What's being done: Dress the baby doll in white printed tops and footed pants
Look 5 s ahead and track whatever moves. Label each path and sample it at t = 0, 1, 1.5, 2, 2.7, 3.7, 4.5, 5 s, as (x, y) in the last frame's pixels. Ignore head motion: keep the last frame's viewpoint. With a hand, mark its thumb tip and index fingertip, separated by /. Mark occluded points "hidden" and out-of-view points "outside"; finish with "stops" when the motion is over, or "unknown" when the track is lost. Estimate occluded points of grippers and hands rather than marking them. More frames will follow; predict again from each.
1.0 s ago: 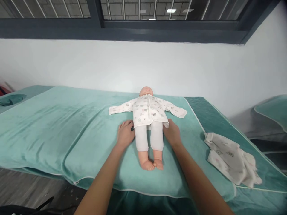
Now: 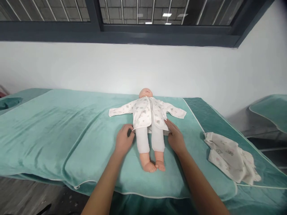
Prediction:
white printed baby top: (149, 112) (151, 113) (151, 113) (151, 113) (151, 105) (153, 102) (169, 107) (171, 112)
baby doll: (149, 126) (149, 126) (149, 126) (149, 126) (150, 117) (152, 112) stops
left hand: (132, 132)/(134, 131) (125, 130)/(128, 127) (125, 130)/(128, 127) (129, 123)/(129, 121) (140, 102)/(145, 104) (145, 116)/(146, 111) (128, 110)/(129, 112) (133, 117)/(135, 114)

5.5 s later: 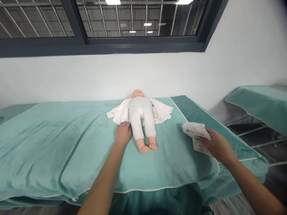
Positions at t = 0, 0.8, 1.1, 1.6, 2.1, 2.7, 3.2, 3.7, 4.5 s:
white printed baby pants: (198, 136) (159, 141) (161, 141) (147, 141) (147, 140) (134, 133) (134, 137) (143, 139) (140, 136)
left hand: (129, 128)/(132, 128) (153, 141)/(152, 133) (151, 143)/(151, 140) (144, 112)/(138, 92) (131, 102)/(131, 100) (117, 82)/(117, 88) (118, 84)/(114, 93) (147, 112)/(147, 105) (141, 113)/(143, 107)
right hand: (200, 135)/(198, 131) (159, 131)/(162, 127) (161, 133)/(167, 133) (137, 112)/(130, 110) (146, 113)/(146, 111) (148, 98)/(150, 104) (141, 126)/(148, 123) (146, 136)/(144, 126) (143, 127)/(139, 124)

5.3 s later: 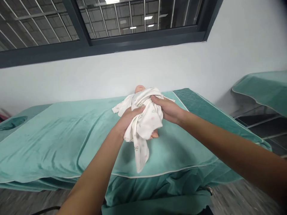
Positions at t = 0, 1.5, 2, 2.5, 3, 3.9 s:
white printed baby pants: (143, 119) (149, 131) (147, 119) (143, 117) (143, 116) (145, 120)
baby doll: (140, 90) (140, 90) (146, 99) (143, 96) (144, 94) (143, 98)
left hand: (147, 108)/(156, 111) (153, 121)/(152, 119) (149, 107)/(146, 109) (140, 105)/(141, 108) (140, 105)/(142, 106) (145, 114)/(144, 111)
right hand: (150, 99)/(144, 100) (159, 118)/(157, 115) (156, 108)/(156, 108) (143, 111)/(144, 108) (143, 106)/(142, 105) (141, 107)/(140, 107)

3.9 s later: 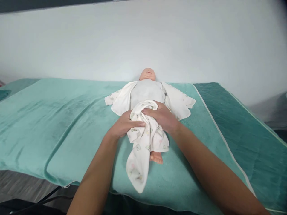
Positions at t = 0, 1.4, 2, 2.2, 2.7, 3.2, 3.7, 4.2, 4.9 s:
white printed baby pants: (144, 134) (152, 152) (153, 162) (151, 163) (148, 160) (144, 154) (142, 147) (139, 147) (141, 133)
baby doll: (148, 97) (148, 107) (148, 107) (148, 107) (148, 107) (148, 108) (148, 107) (147, 106) (147, 103)
left hand: (145, 125)/(146, 115) (149, 147)/(153, 144) (149, 173)/(146, 165) (141, 171)/(139, 167) (135, 158)/(136, 147) (129, 147)/(130, 141) (125, 131)/(126, 133) (124, 127)/(123, 132) (127, 110)/(128, 112)
right hand: (140, 111)/(139, 109) (147, 132)/(146, 131) (147, 141)/(147, 143) unknown

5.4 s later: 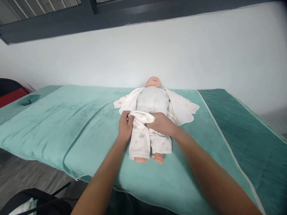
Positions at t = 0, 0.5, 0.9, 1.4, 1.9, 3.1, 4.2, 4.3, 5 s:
white printed baby pants: (148, 134) (148, 134) (148, 134) (148, 132) (149, 132) (152, 137) (148, 123) stops
left hand: (132, 115)/(132, 115) (135, 131)/(133, 138) (135, 130)/(133, 132) (132, 126)/(132, 123) (127, 112)/(128, 111) (143, 125)/(136, 125) (137, 96)/(135, 99) (138, 97)/(136, 101) (140, 95)/(138, 97)
right hand: (146, 125)/(146, 126) (147, 120)/(147, 122) (147, 121)/(148, 123) (147, 121)/(147, 123) (151, 114)/(153, 121) (165, 125)/(170, 125) (166, 101)/(167, 101) (165, 100)/(167, 100) (160, 97)/(161, 97)

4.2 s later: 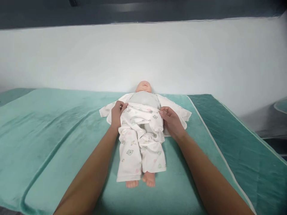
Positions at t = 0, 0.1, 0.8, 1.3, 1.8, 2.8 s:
left hand: (128, 105)/(125, 109) (129, 106)/(126, 110) (130, 104)/(129, 107) (125, 105)/(123, 108) (131, 108)/(129, 114) (132, 108)/(137, 111)
right hand: (160, 112)/(161, 111) (158, 111)/(161, 110) (153, 107)/(154, 106) (164, 105)/(165, 110) (156, 108)/(158, 109) (156, 119)/(155, 115)

